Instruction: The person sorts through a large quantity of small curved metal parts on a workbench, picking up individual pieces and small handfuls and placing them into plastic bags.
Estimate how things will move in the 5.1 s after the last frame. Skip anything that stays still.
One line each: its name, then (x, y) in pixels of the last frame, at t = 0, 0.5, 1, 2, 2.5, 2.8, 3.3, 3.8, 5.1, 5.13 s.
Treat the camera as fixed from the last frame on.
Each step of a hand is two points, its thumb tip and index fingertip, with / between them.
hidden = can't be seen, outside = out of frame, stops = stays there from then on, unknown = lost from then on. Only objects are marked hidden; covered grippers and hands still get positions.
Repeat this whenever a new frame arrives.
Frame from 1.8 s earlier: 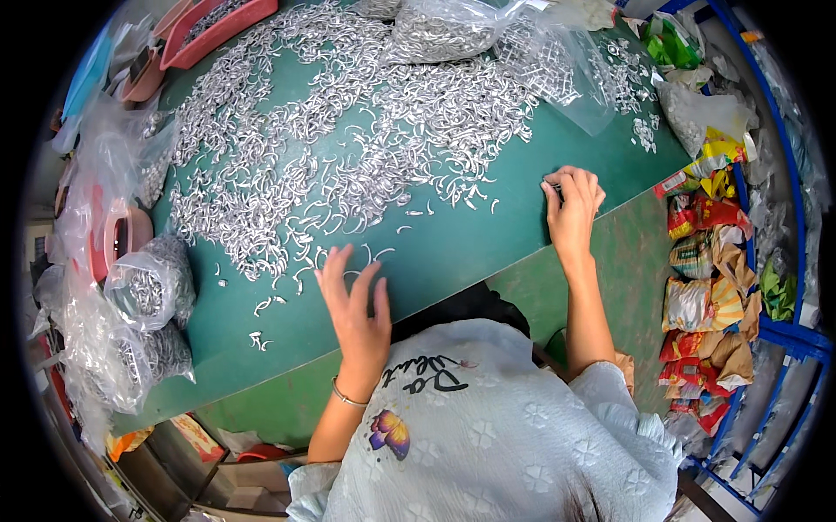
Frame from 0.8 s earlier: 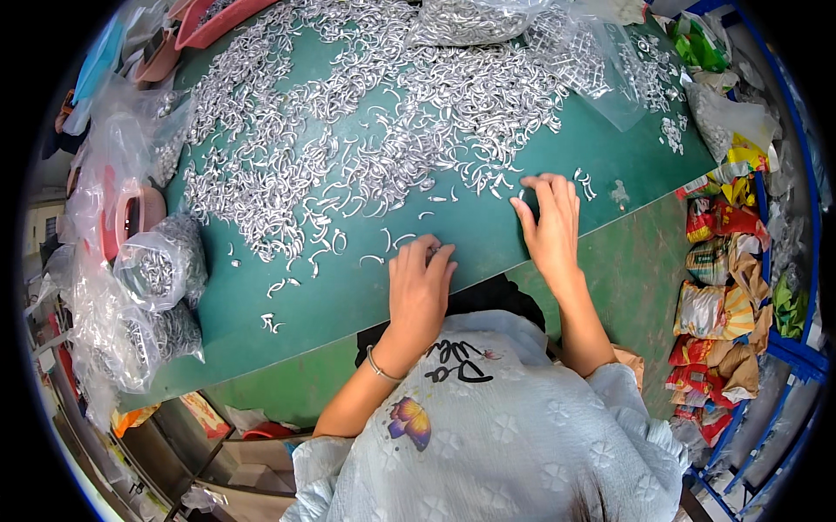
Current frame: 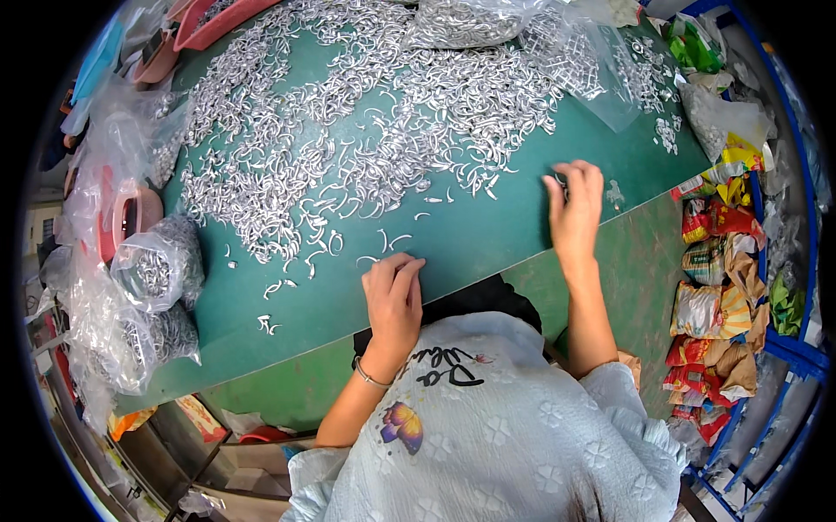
small bunch of curved metal parts: hidden hidden (455, 242) (462, 238) (451, 245) (443, 249) (446, 256) (448, 263) (398, 277) (398, 278)
left hand: (415, 273)/(420, 260) (413, 271)/(419, 260) (461, 263)/(469, 239) (474, 251)/(476, 231) (451, 270)/(455, 253) (448, 273)/(448, 255) (447, 271)/(456, 251) (451, 270)/(451, 234) (409, 286)/(409, 275) (408, 286)/(408, 274)
right hand: (546, 179)/(555, 168) (488, 200)/(501, 191) (494, 189)/(506, 175) (491, 179)/(490, 172) (502, 206)/(507, 201) (509, 184)/(518, 178) (497, 213)/(499, 206) (472, 241)/(471, 233) (447, 237)/(448, 226) (447, 223)/(449, 212)

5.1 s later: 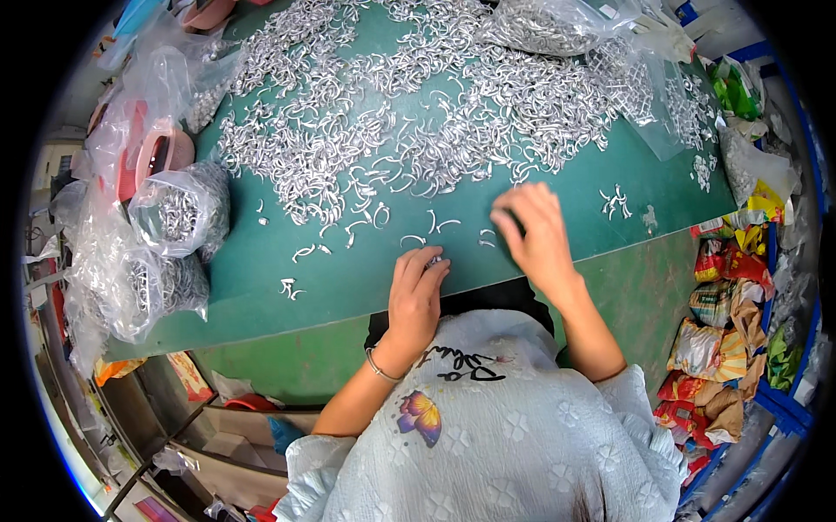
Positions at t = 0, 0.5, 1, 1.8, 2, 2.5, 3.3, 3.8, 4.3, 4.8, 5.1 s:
small bunch of curved metal parts: (435, 262) (423, 269) (418, 269) (420, 269) (424, 268) (419, 269) (425, 269) (426, 269) (440, 265) (459, 255) (461, 253)
handful of curved metal parts: hidden hidden hidden (474, 163) (469, 163) (559, 150) hidden hidden hidden hidden hidden
left hand: (443, 272)/(447, 260) (421, 289)/(435, 266) (416, 286)/(430, 268) (417, 283)/(431, 269) (419, 287)/(433, 267) (417, 285)/(431, 269) (423, 285)/(437, 268) (425, 281)/(437, 268) (435, 286)/(450, 265) (453, 269)/(469, 256) (486, 270)/(495, 235)
right hand: (494, 216)/(498, 206) (506, 240)/(509, 228) (566, 230)/(572, 220) (449, 211)/(454, 173) (462, 204)/(459, 162) (546, 150)/(549, 134) (472, 189)/(476, 186) (508, 184)/(511, 176) (597, 190)/(598, 177) (525, 217)/(532, 213) (544, 201)/(551, 193)

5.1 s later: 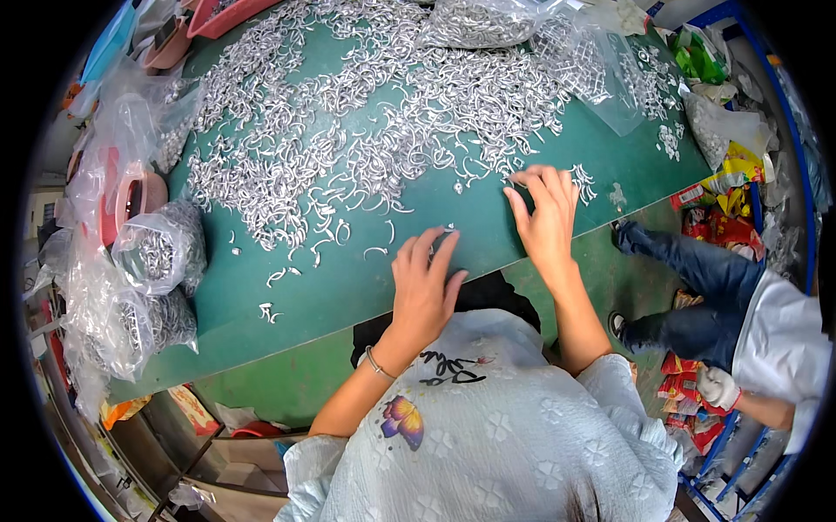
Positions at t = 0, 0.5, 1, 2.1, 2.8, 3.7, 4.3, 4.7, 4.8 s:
left hand: (454, 272)/(456, 237) (445, 264)/(454, 239) (437, 270)/(436, 248) (434, 278)/(424, 248) (442, 269)/(446, 254) (434, 274)/(439, 256) stops
right hand: (504, 196)/(509, 187) (498, 215)/(499, 204) (505, 213)/(506, 210) (478, 232)/(482, 226) (505, 173)/(503, 164) (526, 180)/(530, 176) (504, 173)/(506, 169) (501, 181)/(504, 173) (506, 173)/(508, 166)

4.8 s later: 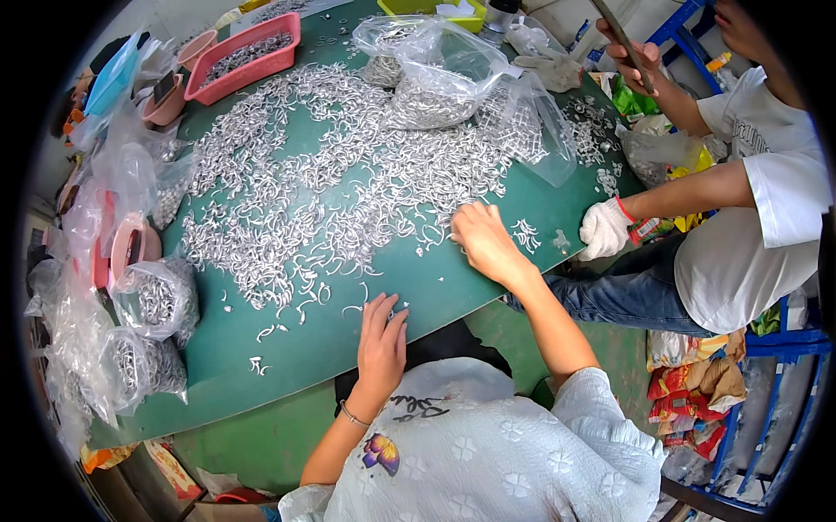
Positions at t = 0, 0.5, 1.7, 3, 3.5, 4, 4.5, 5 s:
right hand: (458, 236)/(459, 230) (493, 224)/(497, 208) (368, 243)/(368, 211) (474, 228)/(478, 222) (443, 231)/(449, 227) (462, 238)/(464, 227) (427, 224)/(435, 216) (427, 282)/(430, 278)

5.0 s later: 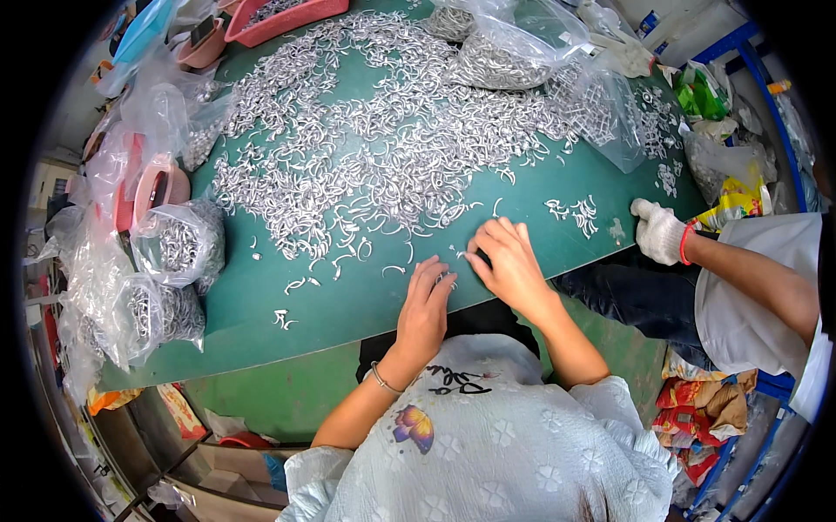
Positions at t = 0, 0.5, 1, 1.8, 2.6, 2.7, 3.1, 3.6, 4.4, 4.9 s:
left hand: (444, 295)/(453, 276) (452, 298)/(447, 274) (458, 295)/(446, 259) (444, 279)/(446, 269) (422, 273)/(426, 259) (421, 275)/(425, 258) (433, 284)/(446, 262) (450, 319)/(475, 316) (430, 299)/(453, 293) (374, 333)/(393, 337)
right hand: (477, 249)/(481, 246) (491, 241)/(495, 236) (491, 259)/(494, 249) (478, 258)/(479, 248) (457, 274)/(457, 261) (449, 272)/(451, 263) (488, 235)/(490, 233) (467, 285)/(464, 272) (430, 322)/(424, 305) (416, 306)/(411, 299)

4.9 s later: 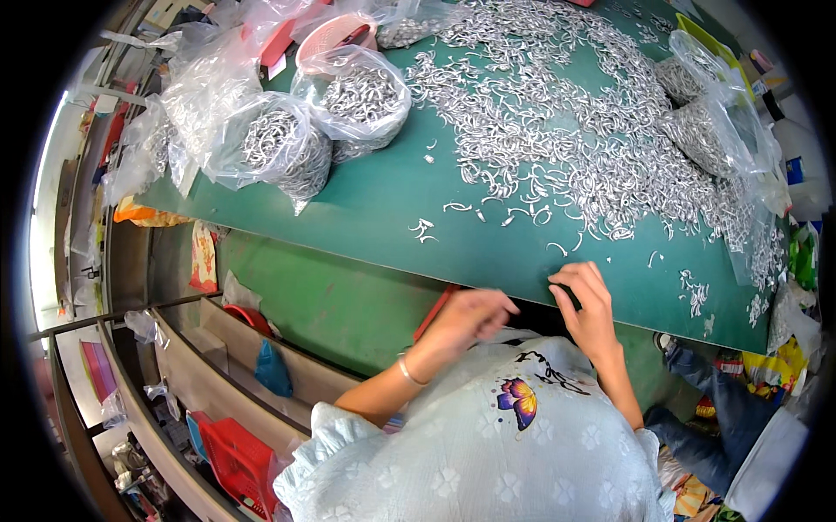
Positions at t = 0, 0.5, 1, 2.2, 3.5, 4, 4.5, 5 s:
curved silver metal piece: hidden hidden (500, 255) (491, 269) hidden hidden hidden (510, 220)
left hand: (497, 291)/(509, 305) (441, 229)/(437, 215) (485, 267)/(488, 246) (492, 248)/(506, 236) (508, 235)/(506, 222) (510, 204)/(503, 200) (517, 211)/(512, 203) (517, 223)/(528, 211)
right hand: (553, 290)/(555, 282) (488, 227)/(491, 218) (512, 261)/(514, 255) (568, 213)/(570, 214) (544, 229)/(549, 212) (553, 209)/(556, 205) (569, 214)/(570, 208) (569, 213)/(574, 209)

